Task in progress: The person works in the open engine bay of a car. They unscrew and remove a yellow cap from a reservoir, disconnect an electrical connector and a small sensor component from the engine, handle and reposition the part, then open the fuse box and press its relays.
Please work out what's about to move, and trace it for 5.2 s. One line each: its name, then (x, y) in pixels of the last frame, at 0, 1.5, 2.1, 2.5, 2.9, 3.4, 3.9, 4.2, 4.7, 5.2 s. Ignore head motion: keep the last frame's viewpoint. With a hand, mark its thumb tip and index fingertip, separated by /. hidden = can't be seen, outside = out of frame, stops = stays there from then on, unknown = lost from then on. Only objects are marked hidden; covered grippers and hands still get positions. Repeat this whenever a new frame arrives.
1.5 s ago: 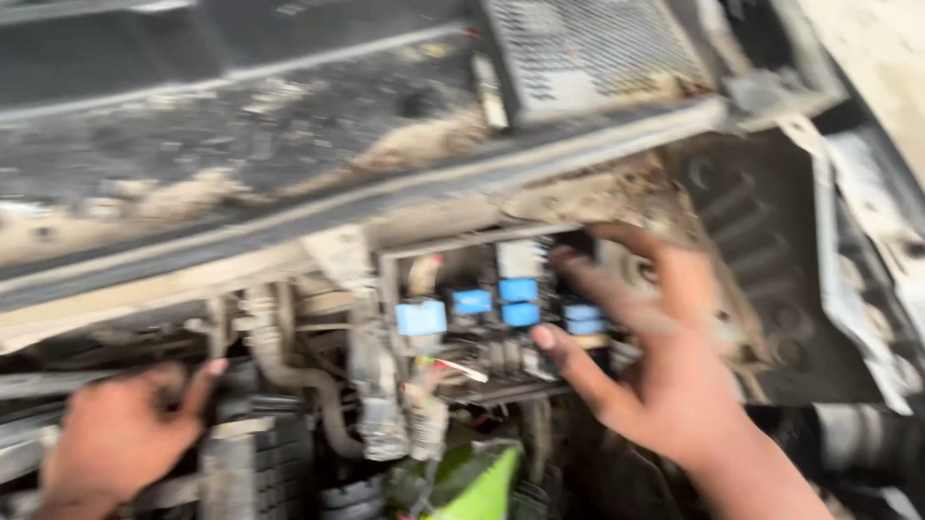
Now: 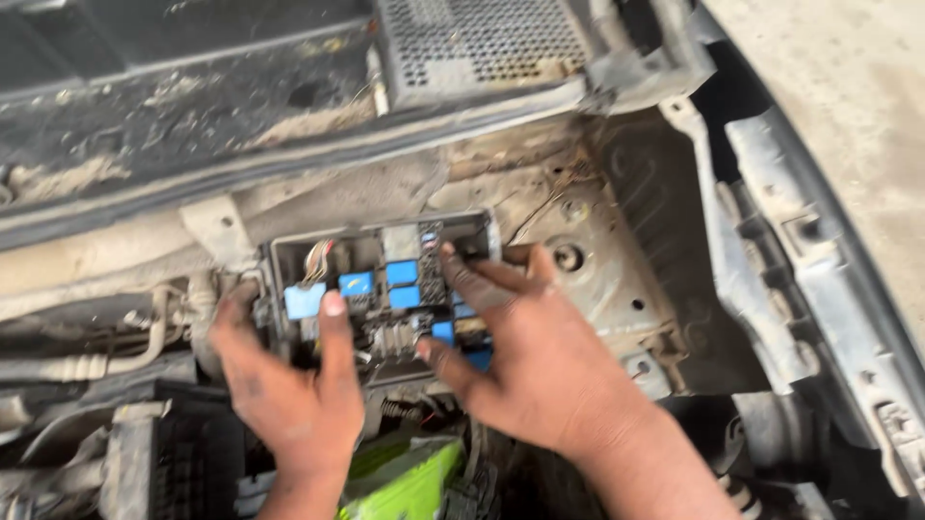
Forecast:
black fuse box with blue relays: (389, 303) (384, 290) (376, 303) (376, 299) (382, 299) (373, 304) (371, 306) stops
left hand: (333, 300)/(243, 292) (296, 312)/(266, 298) (288, 319)/(263, 315) (377, 340)/(246, 308) (381, 336)/(252, 312) (337, 284)/(255, 325) (352, 305)/(252, 316) (352, 312)/(247, 318) (328, 315)/(242, 317) (291, 315)/(247, 325)
right hand: (433, 357)/(444, 250) (461, 335)/(444, 288) (479, 335)/(455, 282) (455, 343)/(499, 236) (428, 342)/(477, 248) (415, 337)/(477, 255) (423, 349)/(491, 248) (428, 361)/(496, 248) (413, 372)/(454, 267) (393, 333)/(464, 262)

